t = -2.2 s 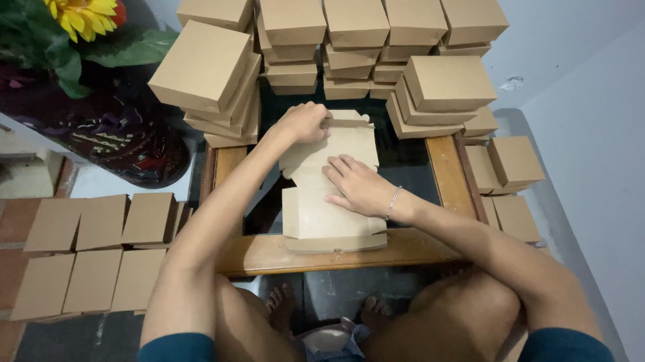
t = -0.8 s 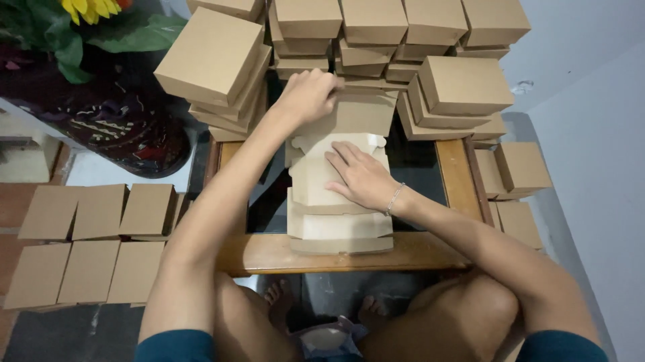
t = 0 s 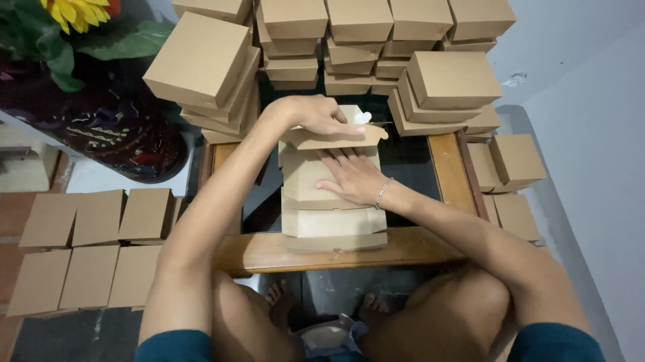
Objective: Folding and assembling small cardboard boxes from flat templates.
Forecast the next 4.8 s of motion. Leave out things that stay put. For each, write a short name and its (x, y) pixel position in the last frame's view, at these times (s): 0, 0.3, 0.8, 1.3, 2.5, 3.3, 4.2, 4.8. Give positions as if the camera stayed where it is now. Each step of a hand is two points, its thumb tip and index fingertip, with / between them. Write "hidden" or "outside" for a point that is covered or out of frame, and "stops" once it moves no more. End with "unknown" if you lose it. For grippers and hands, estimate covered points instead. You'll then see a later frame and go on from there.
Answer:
left hand: (368, 133)/(346, 133) (359, 122)/(346, 136) (353, 141)/(359, 135) (352, 151)/(357, 135) (352, 160)/(358, 140) (356, 164)/(368, 155) (347, 166)/(364, 160) (352, 165)/(358, 166)
right hand: (309, 183)/(315, 151) (309, 184)/(315, 156) (318, 188)/(320, 163) (326, 197)/(324, 175) (354, 132)/(352, 132) (355, 136)/(356, 136) (336, 137)/(339, 137) (315, 139)/(317, 138)

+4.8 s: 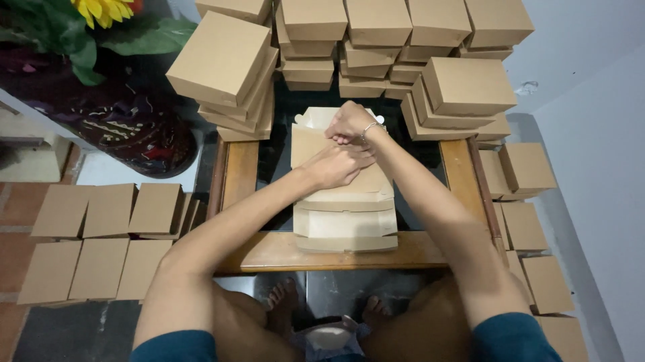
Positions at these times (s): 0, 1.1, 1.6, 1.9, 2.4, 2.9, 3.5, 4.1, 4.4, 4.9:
left hand: (365, 166)/(371, 167) (362, 166)/(355, 170) (363, 165)/(358, 157) (359, 159)/(347, 157) (340, 142)/(329, 143) (338, 148)/(331, 135) (345, 197)/(345, 144) (342, 160)/(348, 147) (338, 144)/(347, 136) (342, 134)/(347, 130)
right hand: (328, 138)/(330, 138) (314, 137)/(326, 137) (330, 135)/(344, 133) (347, 135)/(358, 131) (361, 137)/(372, 136) (365, 134)/(373, 133) (377, 151)/(375, 142) (382, 135)/(376, 131) (373, 137)/(372, 131) (334, 191)/(335, 166)

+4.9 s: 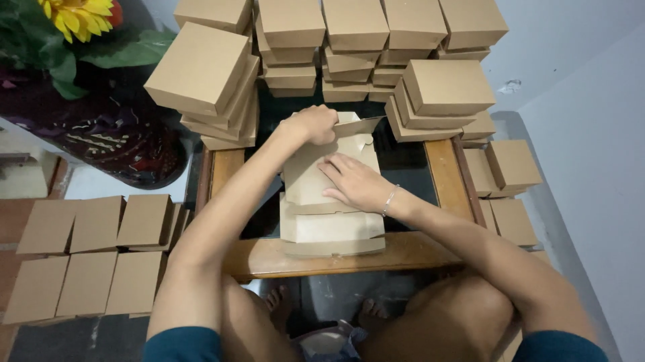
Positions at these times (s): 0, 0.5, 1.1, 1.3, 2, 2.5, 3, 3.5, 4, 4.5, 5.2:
left hand: (325, 137)/(331, 133) (320, 129)/(326, 130) (338, 141)/(334, 135) (353, 145)/(334, 138) (364, 155)/(342, 150) (360, 162)/(341, 153) (350, 170)/(338, 152) (341, 181)/(336, 160) (337, 177)/(336, 160) (340, 183)/(347, 162) (364, 189)/(376, 162)
right hand: (319, 193)/(320, 169) (310, 196)/(312, 161) (309, 184)/(311, 154) (313, 183)/(314, 155) (310, 180)/(314, 158) (315, 182)/(315, 168) (305, 222)/(336, 223) (296, 256)/(283, 227) (325, 187)/(323, 192) (358, 147)/(356, 149) (354, 140)/(361, 144)

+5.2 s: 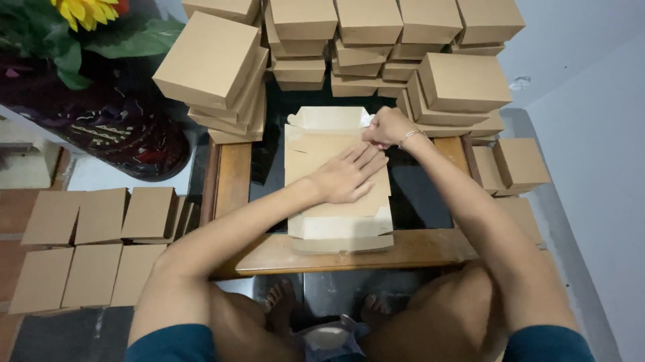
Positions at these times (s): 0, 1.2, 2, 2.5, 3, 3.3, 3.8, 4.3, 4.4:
left hand: (372, 186)/(385, 158) (372, 188)/(383, 161) (373, 189)/(372, 169) (371, 188)/(371, 175) (376, 187)/(373, 170) (374, 187)/(379, 163) (374, 185)/(381, 156) (356, 168)/(355, 146) (348, 161)/(346, 147)
right hand: (362, 135)/(369, 139) (339, 142)/(353, 126) (312, 140)/(320, 134) (305, 139)/(312, 133) (306, 134)/(316, 132) (327, 133)/(338, 129) (347, 128)/(358, 128) (354, 132)/(362, 128) (357, 133)/(363, 128)

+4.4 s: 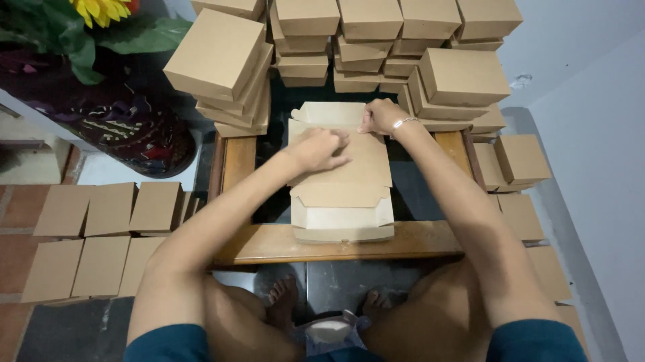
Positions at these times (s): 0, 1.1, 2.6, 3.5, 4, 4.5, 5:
flat brown cardboard box template: (340, 165) (341, 168) (370, 104) (338, 177) (338, 175) (342, 179) (343, 180)
left hand: (351, 160)/(349, 146) (339, 163)/(334, 127) (339, 76)/(347, 67) (343, 107)/(333, 110) (323, 113)/(314, 103) (311, 122)/(319, 114) (308, 120)/(318, 119)
right hand: (360, 133)/(366, 128) (376, 138)/(372, 132) (379, 130)/(387, 107) (373, 123)/(386, 104) (374, 126)/(389, 110) (371, 131)/(376, 105) (373, 132)/(366, 112)

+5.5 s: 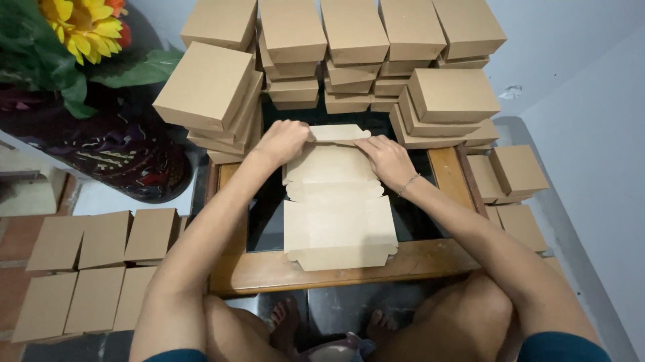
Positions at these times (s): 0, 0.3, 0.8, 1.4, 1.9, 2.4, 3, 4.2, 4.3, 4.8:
left hand: (301, 139)/(308, 145) (305, 145)/(311, 150) (348, 164)/(339, 154) (364, 178)/(354, 150) (379, 196)/(371, 157) (372, 203)/(373, 160) (372, 205)/(371, 162) (369, 202)/(374, 168) (369, 202)/(374, 168) (373, 200)/(370, 163)
right hand: (367, 148)/(355, 145) (365, 148)/(356, 148) (363, 156)/(357, 154) (353, 141)/(355, 137) (351, 142)/(352, 138) (342, 145)/(349, 135) (327, 145)/(335, 138) (302, 144)/(308, 138) (303, 144)/(309, 139) (331, 144)/(340, 136)

